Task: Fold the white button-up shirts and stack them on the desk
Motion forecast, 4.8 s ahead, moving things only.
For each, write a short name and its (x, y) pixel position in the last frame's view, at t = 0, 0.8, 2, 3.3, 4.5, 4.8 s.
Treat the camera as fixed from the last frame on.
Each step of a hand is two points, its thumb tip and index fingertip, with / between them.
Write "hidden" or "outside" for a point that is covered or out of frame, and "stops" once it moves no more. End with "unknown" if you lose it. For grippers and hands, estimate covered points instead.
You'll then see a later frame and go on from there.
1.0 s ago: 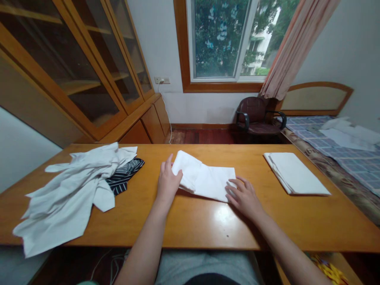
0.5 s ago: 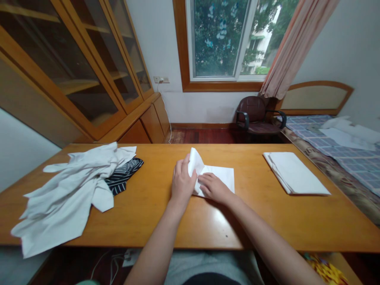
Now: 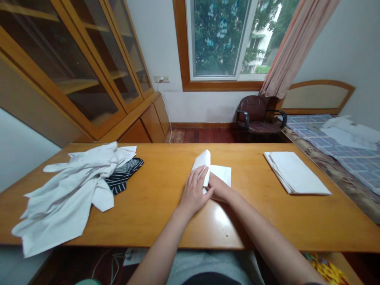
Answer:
folded white shirt: (208, 169) (215, 179) (217, 182) (218, 184) (212, 186) (211, 186)
left hand: (211, 187)/(209, 168) (222, 199)/(229, 187) (218, 193)/(221, 180) (214, 175)/(214, 165) (204, 185)/(205, 173) (197, 184)/(198, 172)

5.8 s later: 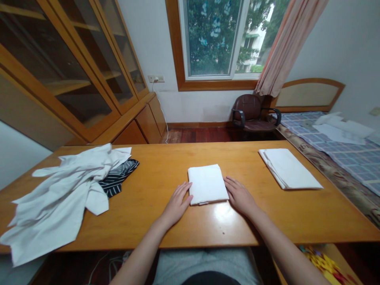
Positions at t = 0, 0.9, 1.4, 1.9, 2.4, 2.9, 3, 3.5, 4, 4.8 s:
folded white shirt: (207, 184) (199, 185) (201, 180) (202, 181) (203, 182) (207, 179) (206, 179) (205, 179) (201, 176) (186, 179)
left hand: (190, 196)/(192, 184) (191, 184)/(184, 174) (193, 186)/(189, 172) (192, 187)/(187, 173) (191, 179)/(183, 170) (199, 195)/(202, 185) (201, 198)/(206, 186) (207, 200)/(211, 182) (193, 183)/(188, 172) (178, 186)/(178, 176)
right hand: (227, 191)/(219, 181) (222, 192)/(212, 183) (216, 182)/(217, 169) (217, 180)/(219, 167) (214, 179)/(218, 170) (216, 177)/(219, 169) (216, 178)/(218, 171) (221, 178)/(217, 178) (212, 194)/(206, 186) (212, 189)/(213, 184)

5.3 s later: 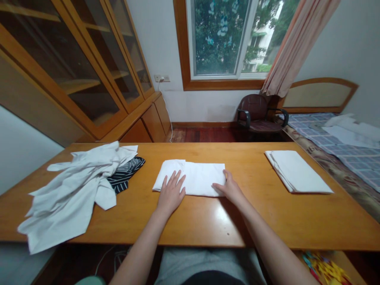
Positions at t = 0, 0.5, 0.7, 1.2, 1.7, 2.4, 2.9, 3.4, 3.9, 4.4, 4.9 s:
folded white shirt: (192, 178) (192, 179) (195, 178) (197, 178) (194, 176) (209, 175) stops
left hand: (182, 188)/(186, 177) (179, 188)/(184, 176) (186, 192)/(188, 180) (171, 183)/(162, 174) (170, 176)/(160, 165) (216, 190)/(224, 177) (204, 182)/(204, 169) (210, 197)/(206, 174) (208, 197)/(209, 178) (212, 199)/(213, 180) (211, 197)/(214, 183)
right hand: (214, 184)/(223, 171) (220, 185)/(223, 173) (224, 183)/(227, 172) (228, 185)/(229, 177) (225, 188)/(222, 182) (228, 186)/(224, 180) (221, 176)/(227, 163) (220, 171)/(224, 160) (221, 171)/(224, 161) (213, 173)/(208, 167) (213, 168)/(209, 161)

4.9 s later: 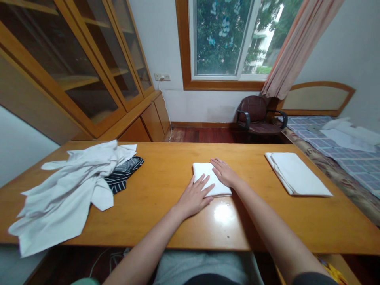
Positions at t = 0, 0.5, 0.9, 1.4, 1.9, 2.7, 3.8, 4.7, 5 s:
folded white shirt: (211, 179) (210, 180) (210, 180) (208, 179) (205, 185) (206, 186) (207, 178) (204, 182) (206, 185)
left hand: (211, 199)/(214, 185) (207, 174)/(206, 164) (200, 173)/(196, 163) (200, 179)/(191, 165) (199, 179)/(197, 173) (198, 176)/(197, 173) (201, 184)/(196, 174) (198, 180)/(193, 173) (201, 184)/(196, 175)
right hand: (213, 169)/(209, 162) (216, 182)/(213, 169) (224, 186)/(223, 172) (221, 186)/(221, 172) (217, 182)/(222, 169) (216, 173)/(217, 174) (216, 180)/(212, 173) (215, 185)/(209, 181) (213, 182)/(211, 174)

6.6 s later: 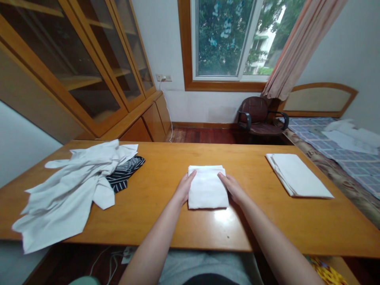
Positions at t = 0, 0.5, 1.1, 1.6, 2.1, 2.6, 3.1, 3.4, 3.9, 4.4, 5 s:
folded white shirt: (207, 187) (208, 187) (212, 182) (211, 178) (238, 164) (296, 166) stops
left hand: (197, 171)/(200, 172) (196, 170)/(200, 172) (205, 185)/(204, 175) (204, 183)/(200, 174) (200, 180)/(196, 174) stops
right hand: (219, 173)/(214, 177) (218, 175)/(213, 177) (224, 171)/(219, 172) (219, 184)/(220, 169) (245, 169)/(248, 163) (294, 169)/(305, 163) (298, 174)/(309, 169) (310, 180)/(331, 176) (278, 171)/(282, 162) (276, 169)/(281, 159) (279, 178)/(284, 168)

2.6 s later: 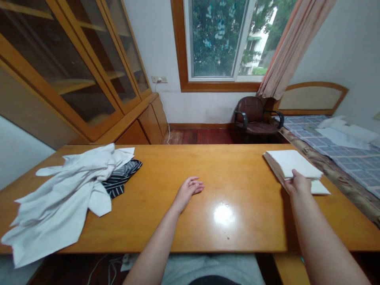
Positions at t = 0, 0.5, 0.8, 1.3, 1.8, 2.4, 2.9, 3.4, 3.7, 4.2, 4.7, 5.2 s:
right hand: (291, 167)/(301, 161) (295, 171)/(306, 167) (306, 178)/(326, 173) (276, 170)/(279, 160) (274, 167)/(278, 157) (277, 177)/(281, 166) (280, 177)/(282, 167) (285, 174)/(283, 168) (288, 172)/(286, 168) (281, 176)/(279, 171) (281, 165)/(282, 160) (273, 167)/(278, 159)

